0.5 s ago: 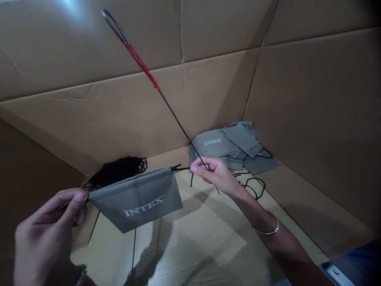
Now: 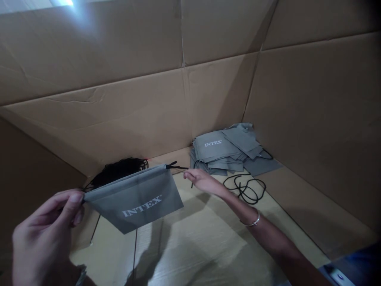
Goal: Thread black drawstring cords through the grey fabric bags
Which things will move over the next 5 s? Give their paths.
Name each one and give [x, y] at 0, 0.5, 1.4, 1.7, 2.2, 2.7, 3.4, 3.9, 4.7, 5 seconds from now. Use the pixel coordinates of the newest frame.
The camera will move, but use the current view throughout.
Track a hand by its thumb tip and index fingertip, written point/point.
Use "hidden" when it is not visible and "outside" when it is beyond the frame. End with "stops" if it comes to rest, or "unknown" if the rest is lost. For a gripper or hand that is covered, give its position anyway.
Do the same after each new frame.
grey INTEX fabric bag: hidden [149, 201] [139, 201] [136, 201] [138, 200] [139, 199] [160, 211] [158, 206] [163, 194] [164, 195]
black drawstring cord: [175, 167] [186, 168] [177, 164] [176, 164] [175, 163] [176, 164] [134, 194] [139, 192] [142, 189] [142, 189]

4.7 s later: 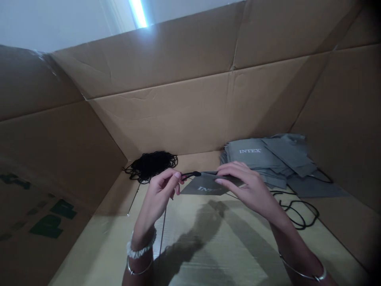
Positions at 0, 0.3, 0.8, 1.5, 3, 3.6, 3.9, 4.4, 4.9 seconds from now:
grey INTEX fabric bag: [207, 185] [207, 186] [208, 186] [210, 185] [222, 198] [221, 198] [212, 204] [196, 193] [192, 186]
black drawstring cord: [190, 175] [191, 175] [191, 174] [194, 174] [190, 180] [190, 185] [197, 190] [233, 177] [235, 167]
left hand: [182, 172]/[183, 186] [182, 173]/[184, 185] [182, 172]/[190, 187] [188, 176]/[191, 189] [174, 174]/[171, 190] [159, 166]/[164, 165] [205, 197]/[207, 189] [168, 179]/[169, 174] [162, 176]/[162, 170]
right hand: [218, 179]/[218, 180] [219, 179]/[219, 179] [220, 178]/[220, 179] [222, 179]/[223, 178] [223, 187]/[225, 187] [219, 188]/[221, 189] [208, 196]/[210, 196] [254, 157]/[239, 167] [243, 179]/[241, 181]

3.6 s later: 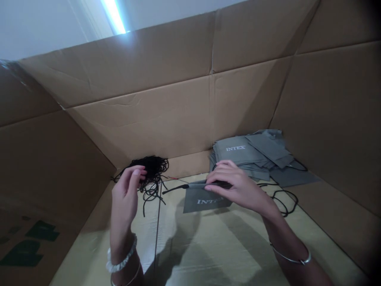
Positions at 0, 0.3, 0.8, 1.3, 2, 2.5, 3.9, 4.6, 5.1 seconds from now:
grey INTEX fabric bag: [207, 198] [199, 204] [184, 196] [180, 190] [173, 196] [172, 197] [170, 201] [169, 203] hidden
black drawstring cord: [177, 188] [184, 193] [218, 176] [216, 167] [215, 174] [216, 177] stops
left hand: [145, 173]/[150, 172] [193, 199]/[195, 191] [155, 185]/[156, 179] [149, 183]/[148, 177] [142, 182]/[141, 178] [141, 184]/[139, 179] [137, 187]/[137, 180] [136, 189]/[136, 183] unknown
right hand: [205, 188]/[207, 189] [195, 197]/[197, 197] [233, 155]/[222, 166] [224, 178]/[223, 179] [226, 180]/[226, 179] [229, 180]/[230, 182] [228, 184]/[231, 187] [227, 181]/[235, 188] [230, 178]/[233, 185]

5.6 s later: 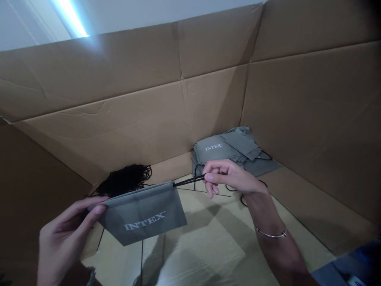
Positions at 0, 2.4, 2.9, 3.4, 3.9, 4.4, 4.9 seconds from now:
grey INTEX fabric bag: hidden [132, 212] [132, 212] [130, 210] [132, 213] [140, 212] [180, 230]
black drawstring cord: [188, 181] [168, 180] [166, 178] [165, 181] [166, 180] [170, 177] [196, 202]
right hand: [204, 177]/[207, 183] [183, 191]/[183, 192] [176, 193]/[171, 189] [177, 192]/[179, 195] [175, 193]/[176, 198] [177, 194]/[179, 196] [201, 211]/[207, 216]

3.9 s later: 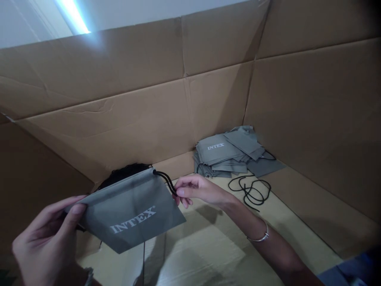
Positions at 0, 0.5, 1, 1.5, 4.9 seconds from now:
grey INTEX fabric bag: [132, 211] [140, 211] [181, 229] stops
black drawstring cord: [167, 179] [171, 176] [198, 202] stops
left hand: [85, 203]/[78, 198] [107, 193]/[104, 188] [143, 210]/[148, 211] [143, 234]/[141, 226] unknown
right hand: [176, 192]/[177, 197] [178, 193]/[180, 196] [202, 210]/[208, 216] [216, 216]/[214, 216] outside/[222, 284]

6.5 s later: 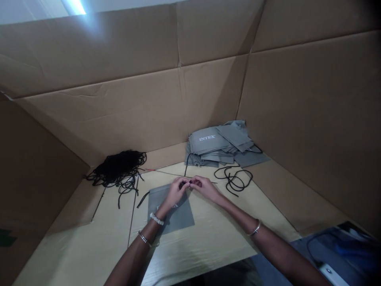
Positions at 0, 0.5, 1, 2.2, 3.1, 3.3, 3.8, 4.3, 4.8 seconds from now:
grey INTEX fabric bag: [171, 208] [169, 209] [169, 209] [168, 211] [171, 213] [172, 213] [172, 216] [171, 218] [174, 219]
black drawstring cord: [189, 184] [190, 183] [190, 183] [191, 184] [191, 179] [191, 180] [191, 184] [142, 203] [143, 205]
left hand: [190, 183]/[190, 183] [190, 183]/[189, 183] [191, 184]/[190, 185] [138, 202]/[139, 204] [131, 203]/[131, 204] [131, 204]/[132, 204] [132, 205]/[133, 206] [130, 208]/[134, 208] [137, 207]/[136, 209]
right hand: [189, 185]/[190, 185] [191, 183]/[192, 184] [191, 183]/[191, 184] [196, 178]/[198, 178] [199, 173]/[200, 176] [199, 173]/[200, 177] [199, 177]/[201, 180] [183, 202]/[179, 195] [180, 211]/[178, 202]

